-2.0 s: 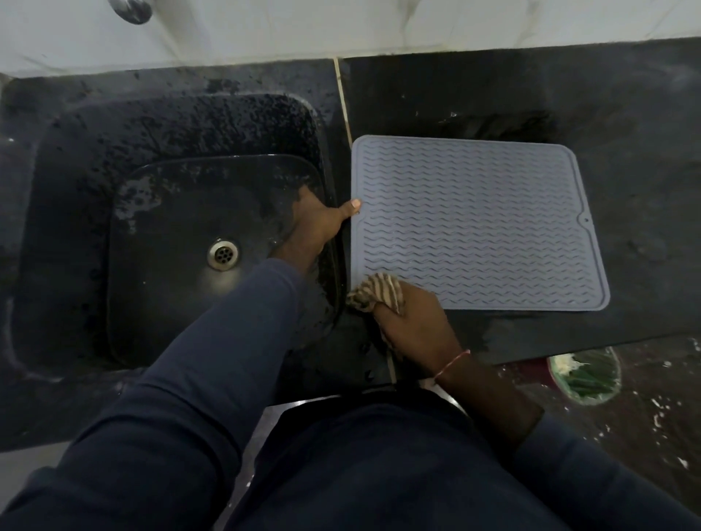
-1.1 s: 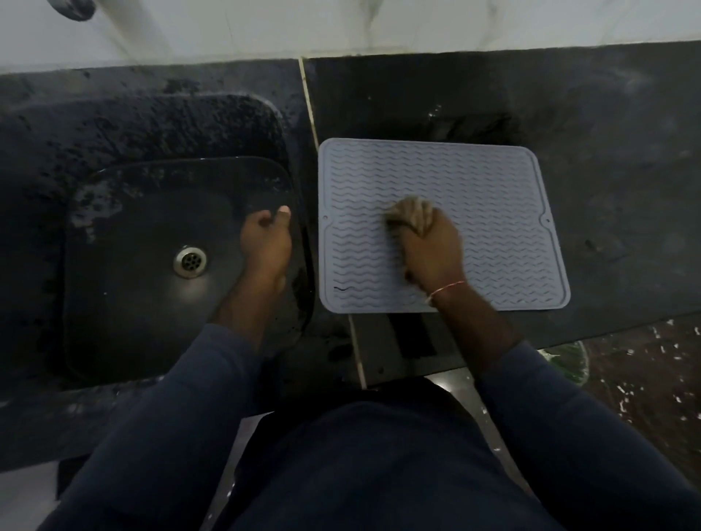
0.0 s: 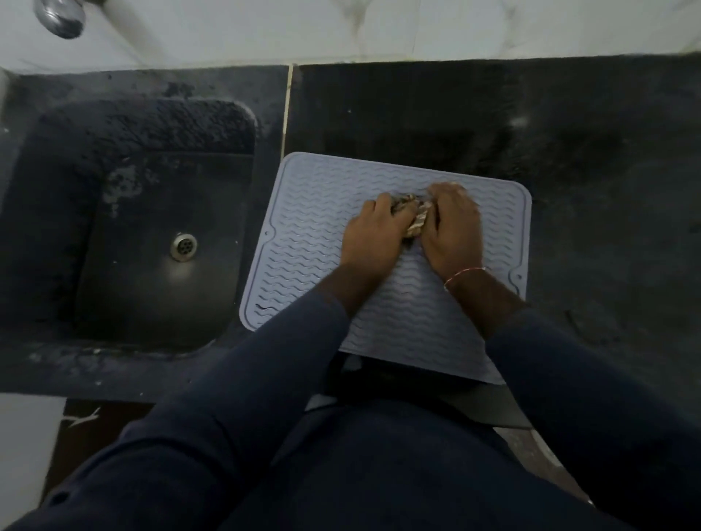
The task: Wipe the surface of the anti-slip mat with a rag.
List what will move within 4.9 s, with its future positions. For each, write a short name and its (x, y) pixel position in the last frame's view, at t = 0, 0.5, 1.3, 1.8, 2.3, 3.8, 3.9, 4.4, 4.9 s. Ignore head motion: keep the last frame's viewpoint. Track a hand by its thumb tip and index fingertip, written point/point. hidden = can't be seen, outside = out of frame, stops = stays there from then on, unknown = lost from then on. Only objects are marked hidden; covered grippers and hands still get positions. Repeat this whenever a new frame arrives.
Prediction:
striped brown rag: (410, 215) (422, 201) (337, 193) (391, 197) (302, 165) (355, 177) (299, 170) (374, 172) (301, 158)
left hand: (409, 228)/(409, 201) (416, 212)/(413, 180) (329, 195)/(334, 182) (384, 212)/(382, 179) (296, 172)/(295, 151) (348, 177)/(349, 172) (292, 172)/(289, 165) (370, 173)/(366, 168) (296, 158)/(290, 152)
right hand: (427, 209)/(430, 192) (434, 208)/(438, 181) stops

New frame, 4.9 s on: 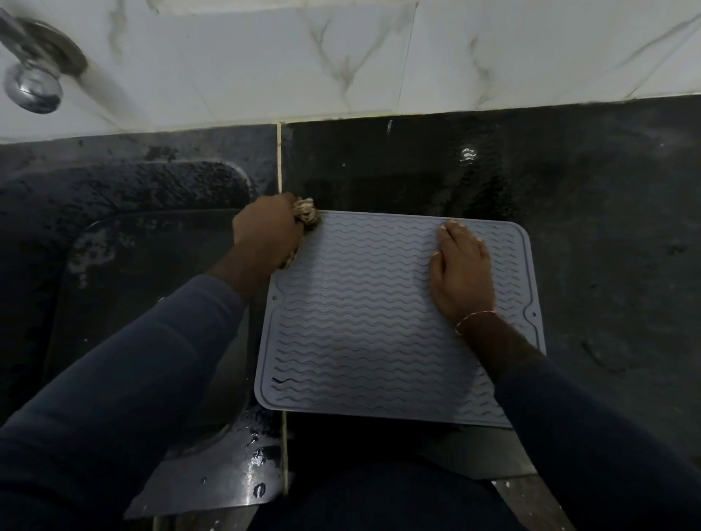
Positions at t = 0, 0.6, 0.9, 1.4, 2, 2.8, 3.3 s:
striped brown rag: (303, 216) (362, 219) (294, 217) (420, 219) (359, 208) (370, 268) (272, 244)
left hand: (300, 216)/(291, 210) (364, 213)/(355, 217) (292, 217)/(287, 210) (414, 223)/(409, 203) (360, 211)/(350, 203) (370, 275)/(363, 248) (275, 254)/(263, 230)
right hand: (437, 252)/(444, 226) (436, 250)/(443, 225) (438, 251)/(444, 226) (435, 251)/(443, 226) (436, 251)/(443, 226) (436, 253)/(443, 226) (388, 241)/(397, 220)

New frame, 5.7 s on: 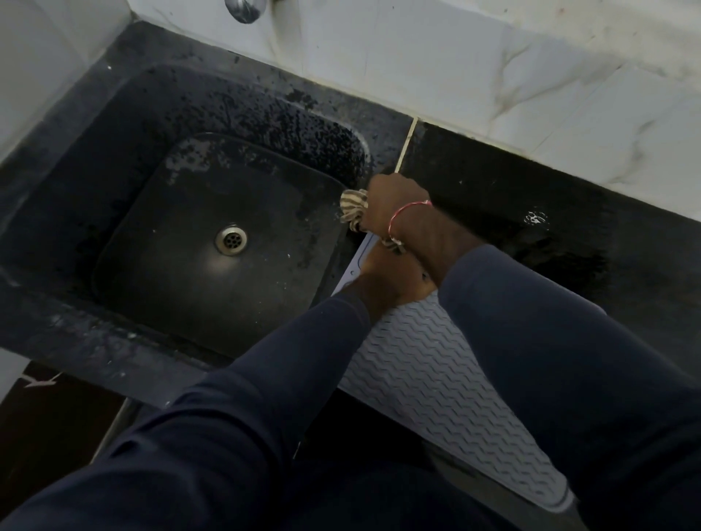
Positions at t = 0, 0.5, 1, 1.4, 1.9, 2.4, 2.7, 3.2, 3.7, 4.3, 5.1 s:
striped brown rag: (356, 209) (347, 239) (474, 264) (451, 241) (559, 275) (583, 314) (474, 266) (524, 272) (629, 332) (612, 365) (574, 278)
right hand: (366, 219)/(375, 202) (356, 238)/(366, 239) (471, 274)/(475, 243) (462, 252)/(459, 235) (567, 279)/(561, 269) (595, 318)/(597, 318) (476, 270)/(470, 259) (537, 288)/(529, 271) (645, 353)/(643, 346) (636, 381)/(642, 385) (571, 298)/(571, 273)

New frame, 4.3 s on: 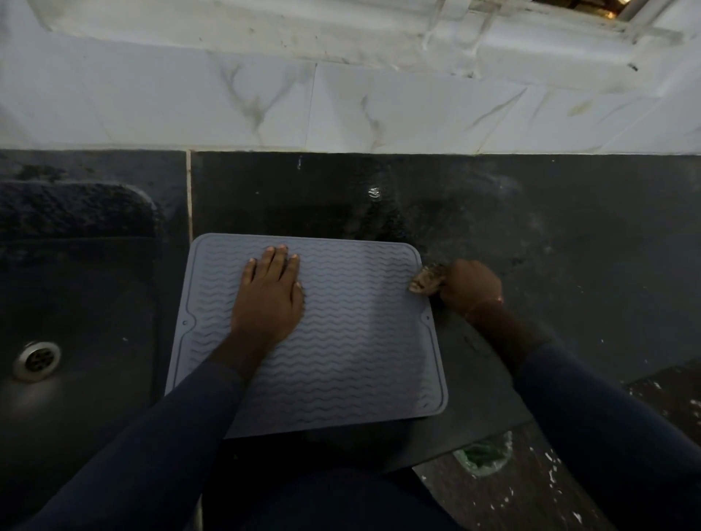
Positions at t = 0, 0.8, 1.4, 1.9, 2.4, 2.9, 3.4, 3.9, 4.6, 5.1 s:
striped brown rag: (428, 280) (368, 232) (337, 229) (376, 264) (448, 312) (434, 313) (363, 297) (322, 275) (377, 263) (354, 323)
left hand: (298, 281)/(292, 253) (301, 281)/(294, 251) (308, 287)/(302, 254) (308, 289)/(303, 258) (304, 318)/(295, 286) (303, 318)/(294, 287) (304, 318)/(293, 285) (325, 318)/(307, 283) stops
right hand: (444, 284)/(451, 283) (373, 248)/(366, 229) (351, 245)/(342, 230) (389, 265)/(383, 257) (466, 314)/(464, 308) (452, 316)/(453, 311) (375, 302)/(368, 285) (338, 276)/(327, 257) (387, 267)/(376, 255) (367, 337)/(355, 318)

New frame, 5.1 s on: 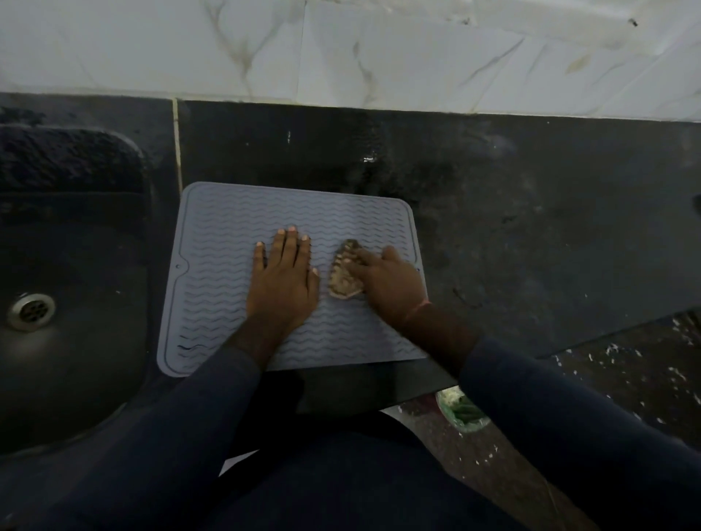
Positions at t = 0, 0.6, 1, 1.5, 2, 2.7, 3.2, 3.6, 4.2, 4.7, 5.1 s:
striped brown rag: (346, 272) (329, 299) (375, 272) (425, 320) (399, 350) (422, 344) (380, 322) (309, 314) (333, 323) (356, 352) (418, 328)
left hand: (313, 269)/(301, 236) (285, 282)/(283, 259) (293, 283)/(286, 256) (293, 286)/(285, 258) (307, 302)/(298, 273) (306, 311)/(303, 279) (307, 310)/(304, 280) (303, 319)/(303, 279) (309, 304)/(303, 280) (320, 305)/(308, 273) (319, 305)/(308, 273)
right hand: (358, 284)/(347, 267) (343, 309)/(337, 296) (375, 286)/(377, 287) (445, 314)/(440, 309) (413, 358)/(400, 343) (441, 348)/(430, 333) (389, 328)/(380, 310) (321, 316)/(311, 297) (342, 338)/(330, 317) (376, 361)/(357, 338) (418, 327)/(420, 314)

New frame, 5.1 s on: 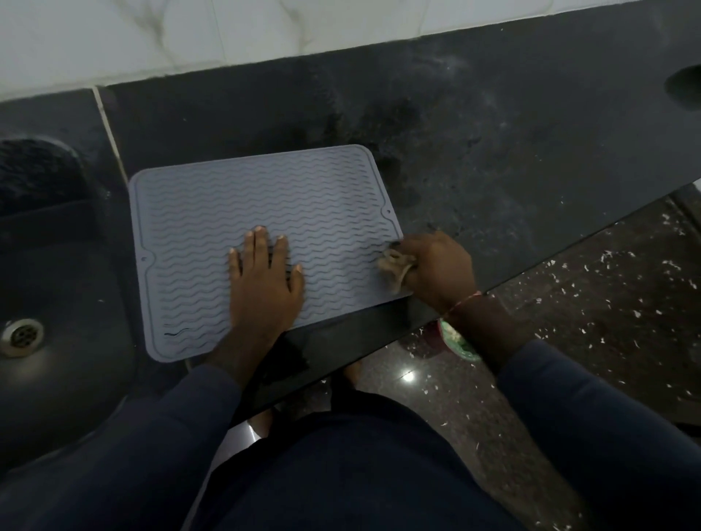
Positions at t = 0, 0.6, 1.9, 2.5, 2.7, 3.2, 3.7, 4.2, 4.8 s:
striped brown rag: (395, 267) (397, 219) (406, 232) (425, 247) (414, 251) (415, 208) (391, 183) (385, 164) (395, 185)
left hand: (294, 268)/(276, 239) (297, 245)/(284, 220) (392, 260)/(378, 233) (397, 258)/(386, 226) (398, 258)/(379, 230) (387, 206)/(369, 180) (370, 185)/(351, 163) (367, 173)/(351, 145) (369, 171)/(352, 145)
right hand: (395, 266)/(395, 254) (408, 215)/(401, 209) (412, 230)/(403, 222) (426, 241)/(415, 236) (413, 244)/(410, 239) (422, 205)/(414, 207) (407, 179)/(388, 184) (390, 163)/(377, 160) (395, 184)/(379, 177)

